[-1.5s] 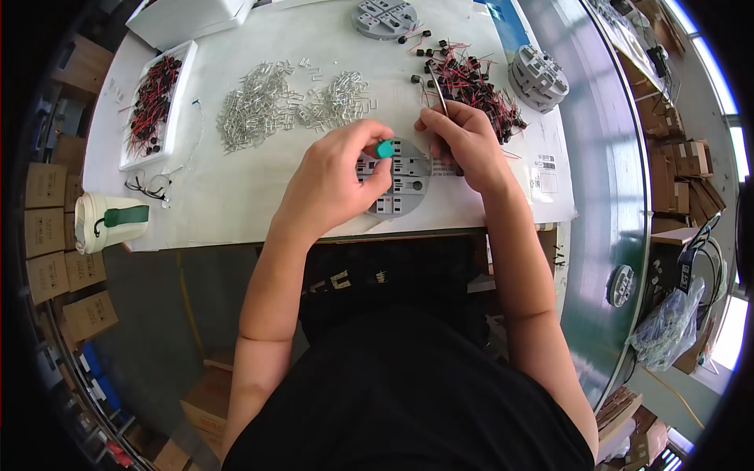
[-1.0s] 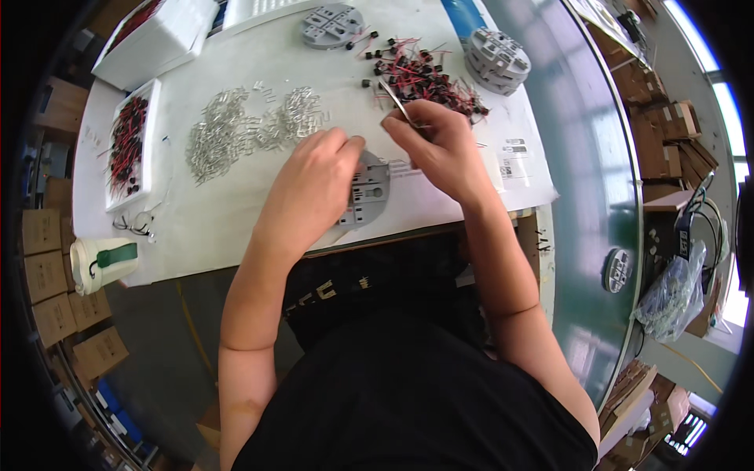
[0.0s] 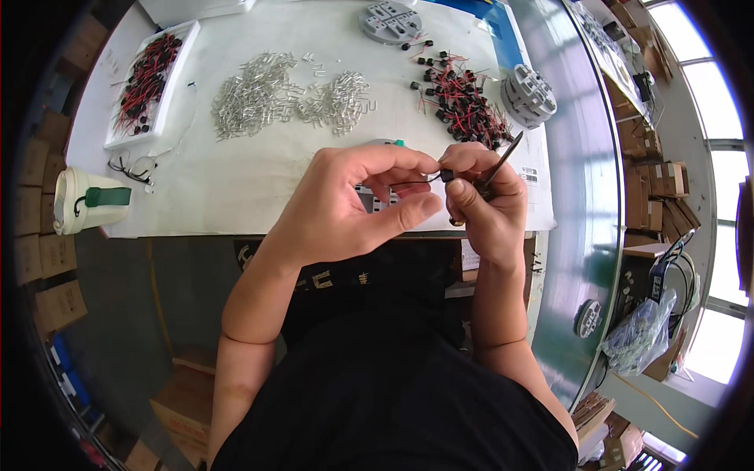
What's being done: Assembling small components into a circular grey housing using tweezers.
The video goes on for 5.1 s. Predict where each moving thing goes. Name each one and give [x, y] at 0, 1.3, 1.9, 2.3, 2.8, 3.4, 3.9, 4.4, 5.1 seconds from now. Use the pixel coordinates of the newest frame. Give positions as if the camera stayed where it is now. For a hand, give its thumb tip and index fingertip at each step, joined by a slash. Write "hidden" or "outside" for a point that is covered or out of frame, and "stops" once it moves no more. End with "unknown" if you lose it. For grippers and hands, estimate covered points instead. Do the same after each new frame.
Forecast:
metal tweezers: [495, 168] [398, 180] [475, 151] [455, 170] [418, 165] [395, 186] [395, 188] [397, 185] [389, 185]
round grey housing: [383, 188] [391, 176] [391, 179] [397, 183] [389, 183] [401, 181] stops
black component with red wires: [447, 175] [407, 188] [407, 187] [408, 189] hidden hidden hidden hidden hidden
left hand: [425, 196]/[428, 158] [390, 186]/[385, 179] [393, 191]/[390, 182] [398, 208]/[407, 146] [380, 227]/[372, 142] [395, 230]/[376, 142] [395, 229]/[377, 144] [397, 229]/[376, 147] [399, 230]/[376, 150]
right hand: [446, 180]/[447, 160] [422, 195]/[421, 183] [455, 143]/[431, 177] [493, 138]/[444, 167] [431, 170]/[451, 183] [411, 190]/[433, 202] [412, 192]/[433, 204] [413, 191]/[433, 199] [403, 194]/[418, 202]

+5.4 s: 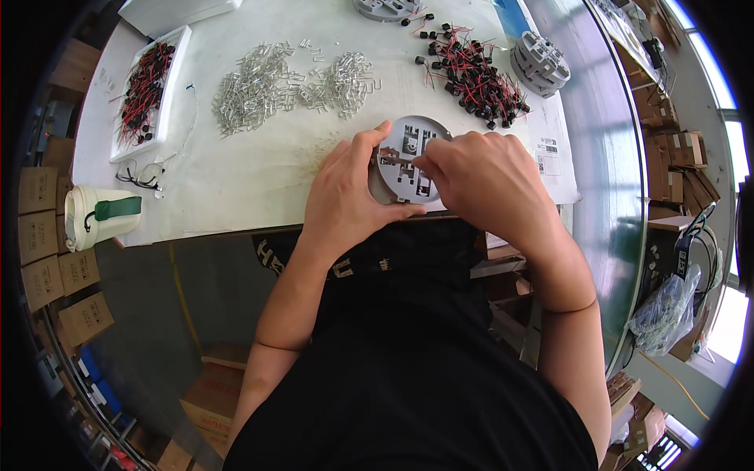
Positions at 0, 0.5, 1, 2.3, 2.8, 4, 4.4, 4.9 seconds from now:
metal tweezers: [406, 161] [403, 162] [437, 146] hidden [440, 120] [425, 81] [421, 90] [428, 87]
small green cap tool: hidden hidden hidden [343, 155] hidden hidden hidden [373, 136]
round grey housing: [413, 159] [411, 158] [422, 156] [627, 223] stops
round grey housing: [544, 58] [544, 58] [544, 58] [541, 53] [395, 160] stops
left hand: [421, 211]/[385, 127] [419, 210]/[386, 125] [390, 201]/[381, 136] [347, 165]/[344, 145] [390, 197]/[384, 129] [403, 192]/[382, 121] stops
right hand: [424, 165]/[449, 173] [418, 167]/[444, 174] [431, 174]/[434, 154] [549, 61]/[554, 58] [436, 133]/[433, 127] [415, 114]/[424, 112] [407, 120]/[421, 124] [412, 116]/[418, 119]

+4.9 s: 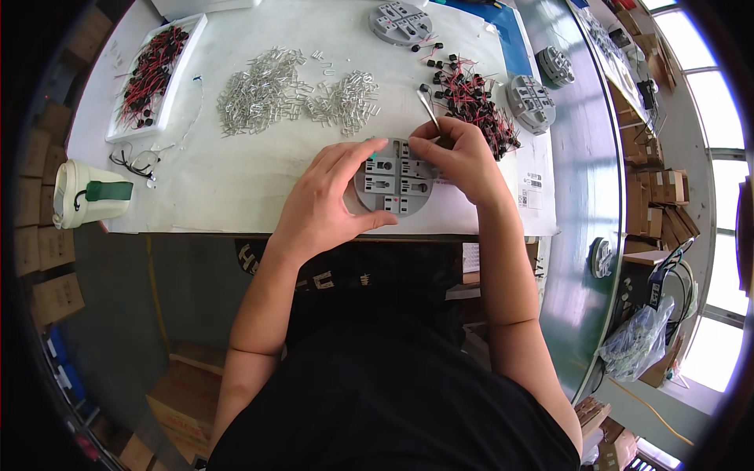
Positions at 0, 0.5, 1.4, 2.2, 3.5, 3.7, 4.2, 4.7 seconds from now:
metal tweezers: [430, 114] [419, 120] [432, 111] [420, 36] [470, 163] [467, 169] [468, 185] [474, 187]
small green cap tool: [373, 157] [371, 155] [400, 149] [407, 149] stops
black component with red wires: [415, 48] [415, 48] [415, 48] [420, 41] [428, 171] [427, 179] [429, 183] [431, 190]
left hand: [391, 217]/[384, 141] [392, 218]/[383, 142] [399, 160]/[402, 140] [406, 170]/[409, 132] [418, 171]/[413, 169] [416, 177]/[408, 181] [418, 185]/[407, 186] [404, 191]/[400, 193]
right hand: [411, 141]/[415, 143] [408, 153]/[411, 152] [425, 124]/[422, 140] [414, 49]/[422, 47] [425, 180]/[428, 163] [424, 191]/[426, 171] [419, 190]/[429, 173] [423, 198]/[430, 182]

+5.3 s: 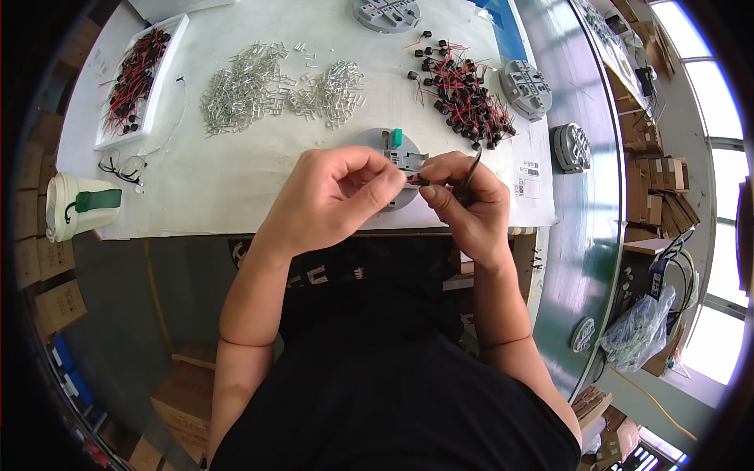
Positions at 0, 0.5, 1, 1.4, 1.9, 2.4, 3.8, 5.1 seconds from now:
metal tweezers: [469, 174] [469, 169] [412, 163] [403, 182] [469, 138] [496, 158] [390, 181] [385, 175]
left hand: [398, 181]/[386, 186] [408, 182]/[403, 176] [387, 177]/[378, 172] [392, 201]/[385, 143] [399, 203]/[393, 128] [397, 195]/[404, 117] [393, 223]/[371, 133] [394, 224]/[369, 133]
right hand: [419, 190]/[423, 178] [419, 189]/[424, 170] [419, 184]/[421, 170] [413, 186]/[420, 183] [436, 128]/[418, 166] [533, 131]/[477, 157] [405, 185]/[432, 197] [404, 183]/[426, 191]

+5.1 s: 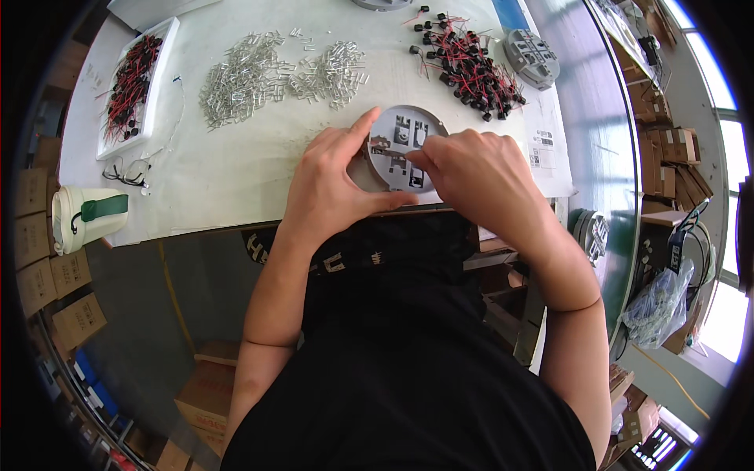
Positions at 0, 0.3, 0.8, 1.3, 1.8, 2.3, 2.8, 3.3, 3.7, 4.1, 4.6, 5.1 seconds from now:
metal tweezers: [397, 153] [413, 165] [650, 158] hidden hidden hidden [357, 65] [382, 45] [449, 39] [403, 82] [409, 88] [422, 76]
small green cap tool: hidden hidden hidden hidden hidden [340, 141] [363, 141] [385, 142] [377, 135] stops
round grey housing: [406, 150] [413, 155] [645, 174] [633, 250] stops
round grey housing: [593, 234] [593, 234] [593, 234] [592, 268] [598, 125] [471, 63] [382, 133] [391, 156] [387, 148] stops
round grey housing: hidden hidden [593, 263] [582, 265] [588, 129] [536, 49] stops
left hand: [410, 203]/[377, 112] [383, 180]/[380, 127] [367, 155]/[378, 142] [361, 162]/[372, 148] [369, 166]/[376, 153] [351, 149]/[352, 130] [376, 171]/[373, 115] [389, 196]/[393, 119] [397, 196]/[382, 113] stops
right hand: [418, 161]/[441, 167] [415, 182]/[425, 159] [639, 157]/[640, 158] [563, 286]/[598, 236] [574, 136]/[604, 98] [473, 103]/[461, 25] [375, 84]/[369, 76] [382, 75]/[386, 68] [423, 71]/[429, 73] [399, 111]/[409, 113] stops

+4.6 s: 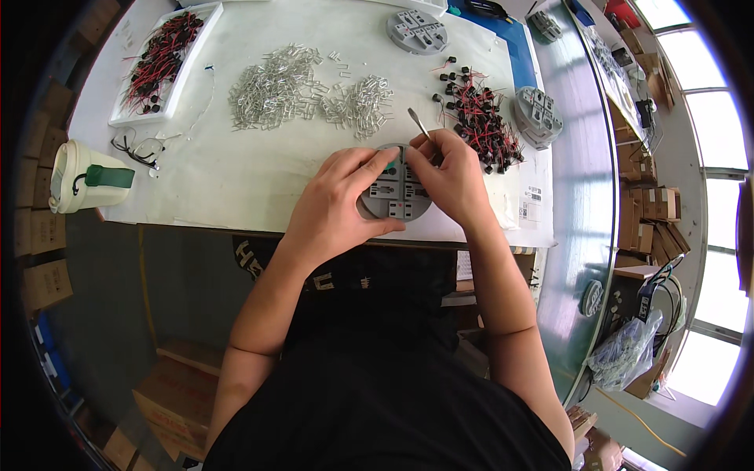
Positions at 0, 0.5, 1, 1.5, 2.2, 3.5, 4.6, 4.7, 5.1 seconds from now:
metal tweezers: [422, 128] [437, 120] [434, 120] [434, 116] [416, 68] [493, 177] [474, 212] [472, 213] [419, 180]
small green cap tool: [390, 166] [389, 162] [385, 155] [403, 153] [409, 157] [423, 154] stops
black component with red wires: hidden hidden hidden hidden [430, 82] [443, 177] [438, 203] [437, 203] [423, 195]
left hand: [393, 223]/[396, 148] [392, 223]/[394, 148] [398, 204]/[391, 141] [398, 163]/[401, 146] [407, 167]/[417, 143] [432, 186]/[429, 177] [426, 208]/[420, 203] [424, 211]/[417, 207] [403, 195]/[399, 182]
right hand: [410, 150]/[418, 149] [411, 150]/[419, 152] [417, 143]/[413, 151] [432, 131]/[420, 146] [435, 95]/[436, 85] [442, 181]/[445, 166] [432, 210]/[440, 189] [429, 211]/[438, 190] [433, 204]/[435, 193]

